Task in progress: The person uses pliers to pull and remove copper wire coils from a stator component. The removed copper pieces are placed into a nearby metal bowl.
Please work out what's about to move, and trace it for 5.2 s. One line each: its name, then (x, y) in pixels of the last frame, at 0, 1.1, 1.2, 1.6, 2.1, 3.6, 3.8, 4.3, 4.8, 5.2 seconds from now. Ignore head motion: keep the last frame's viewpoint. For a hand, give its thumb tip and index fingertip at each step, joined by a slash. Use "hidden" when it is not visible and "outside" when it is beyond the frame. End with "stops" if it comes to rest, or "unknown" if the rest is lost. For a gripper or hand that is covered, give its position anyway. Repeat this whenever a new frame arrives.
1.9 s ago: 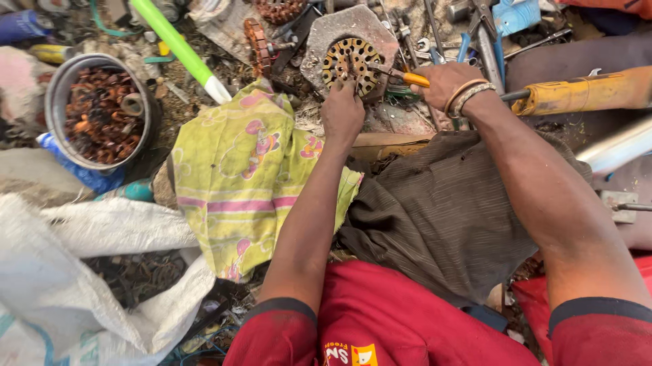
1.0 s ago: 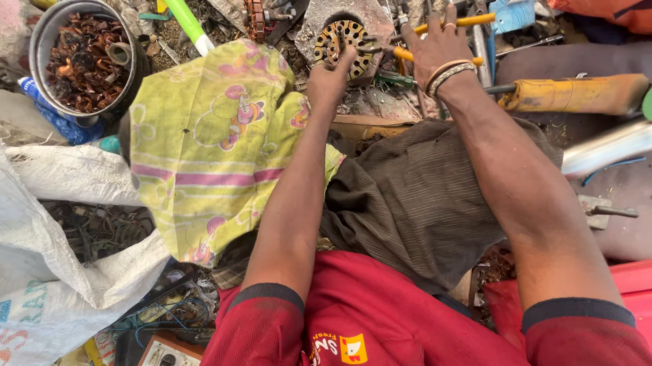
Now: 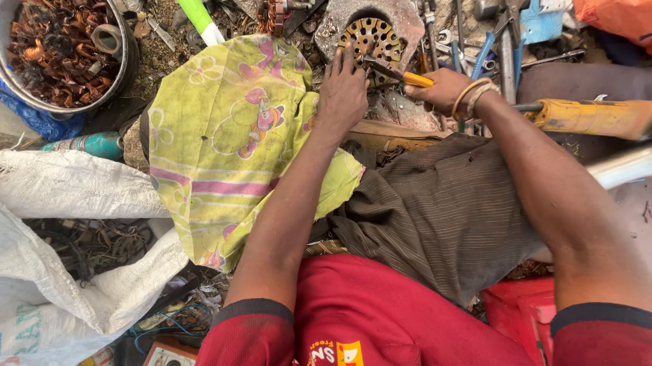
yellow-handled pliers: (416, 79) (419, 94) (417, 98) (415, 124) (391, 153) (434, 77) (432, 77) (441, 90) (456, 60) (431, 82)
round slotted stator: (370, 48) (390, 53) (390, 53) (390, 53) (390, 53) (376, 34) (374, 38) (383, 39) (375, 41) (373, 40)
right hand: (406, 93)/(421, 102) (417, 108)/(423, 100) (420, 110)/(424, 103) (430, 141)/(418, 112) (399, 166)/(382, 143) (431, 89)/(431, 75) (429, 85)/(430, 75) (430, 96)/(442, 92) (435, 70)/(448, 77) (423, 89)/(428, 87)

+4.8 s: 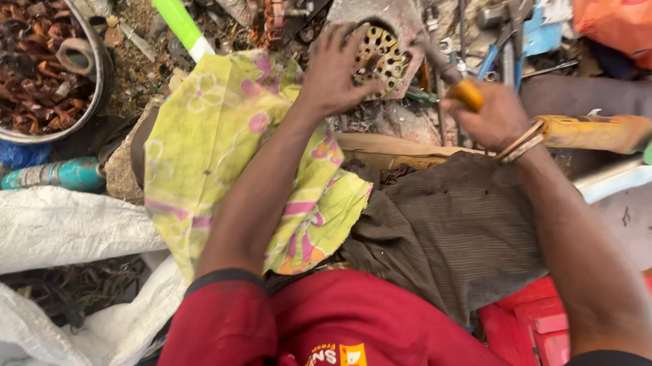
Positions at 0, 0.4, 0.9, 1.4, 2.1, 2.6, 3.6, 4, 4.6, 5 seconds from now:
yellow-handled pliers: (461, 91) (433, 110) (431, 112) (432, 113) (424, 107) (459, 92) (533, 76) (538, 75) (531, 74) (513, 70)
left hand: (381, 82)/(368, 24) (367, 36)/(351, 43) (367, 32)/(353, 20) (360, 17)/(347, 20) (361, 17)/(347, 21) (360, 14)/(345, 19) (330, 90)/(338, 81) (391, 79)/(384, 76) (159, 60)/(152, 40) (160, 39)/(143, 24)
right hand: (440, 102)/(450, 105) (426, 121)/(427, 111) (425, 120)/(429, 107) (424, 120)/(430, 107) (415, 122)/(427, 120) (438, 115)/(447, 113) (570, 22)/(542, 32) (569, 29)/(547, 39) (554, 26)/(534, 35) (518, 38)/(501, 45)

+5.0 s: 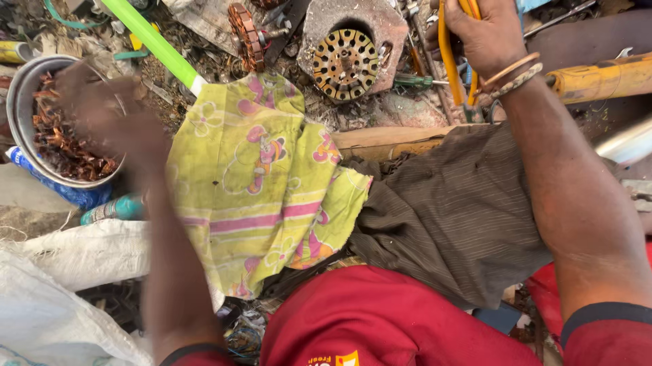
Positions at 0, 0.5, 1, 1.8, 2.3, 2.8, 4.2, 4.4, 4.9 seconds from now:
yellow-handled pliers: (458, 30) (462, 16) (453, 20) (442, 25) (436, 24) (439, 27) (411, 77) (413, 87) (415, 81)
left hand: (159, 84)/(145, 76) (347, 27)/(350, 23) (342, 17)/(333, 9) (344, 30)/(348, 31) (345, 15)/(339, 11) (164, 63)/(156, 65) (357, 102)/(328, 28) (358, 101)/(330, 28) (360, 97)/(332, 26)
right hand: outside/(439, 10) outside/(436, 3) (440, 4)/(431, 8) (423, 13)/(417, 18) (418, 18)/(416, 21) (424, 15)/(419, 23) (401, 89)/(421, 92) (396, 103)/(422, 99) (405, 97)/(421, 89)

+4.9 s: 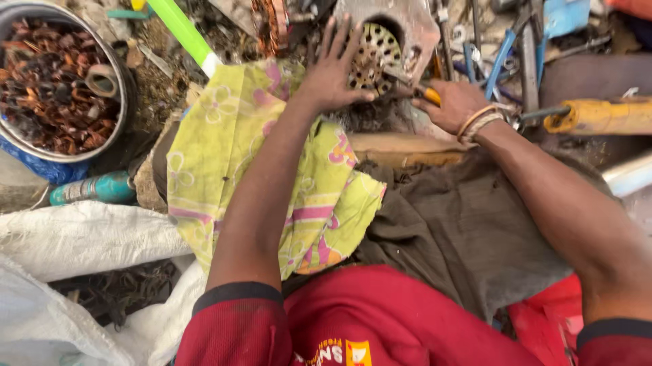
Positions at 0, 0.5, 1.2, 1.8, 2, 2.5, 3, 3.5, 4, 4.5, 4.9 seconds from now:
yellow-handled pliers: (430, 95) (429, 97) (430, 100) (433, 92) (433, 95) (437, 96) (441, 105) (521, 79) (411, 130) (399, 145) (437, 99)
round slotted stator: (371, 59) (375, 62) (371, 64) (373, 61) (373, 59) (375, 62) (375, 73) (382, 68) (375, 72) stops
left hand: (376, 103)/(359, 27) (376, 107)/(362, 31) (381, 100)/(359, 30) (381, 103)/(359, 28) (380, 102)/(358, 29) (376, 106)/(365, 32) (376, 108)/(369, 33) (378, 103)/(367, 38) (379, 110)/(371, 105) (356, 129)/(343, 136) (75, 97)/(82, 93)
right hand: (419, 109)/(433, 102) (422, 105)/(437, 95) (413, 110)/(428, 114) (423, 98)/(437, 93) (410, 100)/(426, 115) (435, 103)/(438, 96) (436, 106)/(436, 102) (495, 95)/(493, 88) (408, 139)/(408, 131) (400, 158)/(370, 134) (440, 116)/(420, 93)

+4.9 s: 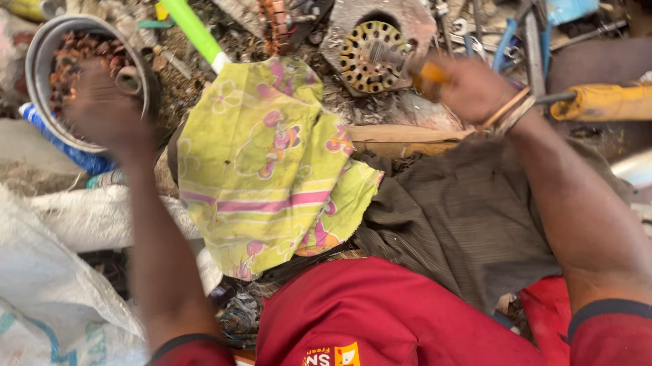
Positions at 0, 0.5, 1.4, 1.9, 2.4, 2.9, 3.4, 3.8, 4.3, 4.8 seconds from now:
yellow-handled pliers: (430, 72) (444, 54) (472, 18) (470, 20) (472, 23) (447, 77) (438, 73) (431, 67) (441, 78) (434, 79)
round slotted stator: (372, 57) (372, 57) (369, 47) (371, 51) (371, 51) (371, 51) (372, 43) stops
left hand: (110, 79)/(117, 78) (325, 69)/(326, 66) (392, 66)/(386, 66) (374, 60)/(374, 59) (52, 78)/(42, 73) (277, 51)/(275, 12) (371, 88)/(362, 14) (382, 83)/(358, 13) (383, 83)/(362, 13) (381, 88)/(361, 19)

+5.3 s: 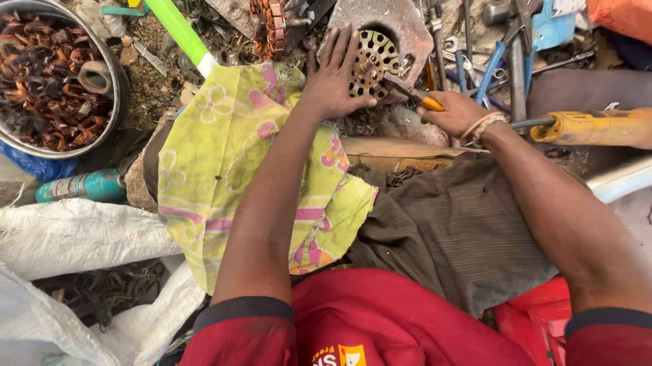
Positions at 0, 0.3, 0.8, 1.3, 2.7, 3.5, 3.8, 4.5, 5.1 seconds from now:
yellow-handled pliers: (430, 102) (433, 95) (425, 103) (451, 101) (496, 66) (488, 62) (473, 71) (426, 101) (425, 104)
left hand: (377, 102)/(358, 30) (377, 101)/(358, 30) (378, 99)/(357, 30) (376, 86)/(357, 36) (392, 87)/(387, 84) (336, 73)/(334, 70) (11, 67)/(15, 66) (356, 104)/(373, 25) (378, 105)/(366, 35)
right hand: (418, 112)/(430, 117) (431, 93)/(428, 79) (402, 105)/(420, 120) (436, 111)/(448, 112) (491, 58)/(491, 58) (477, 61)/(483, 51) (461, 69)/(466, 72) (418, 107)/(432, 107) (404, 120)/(419, 106)

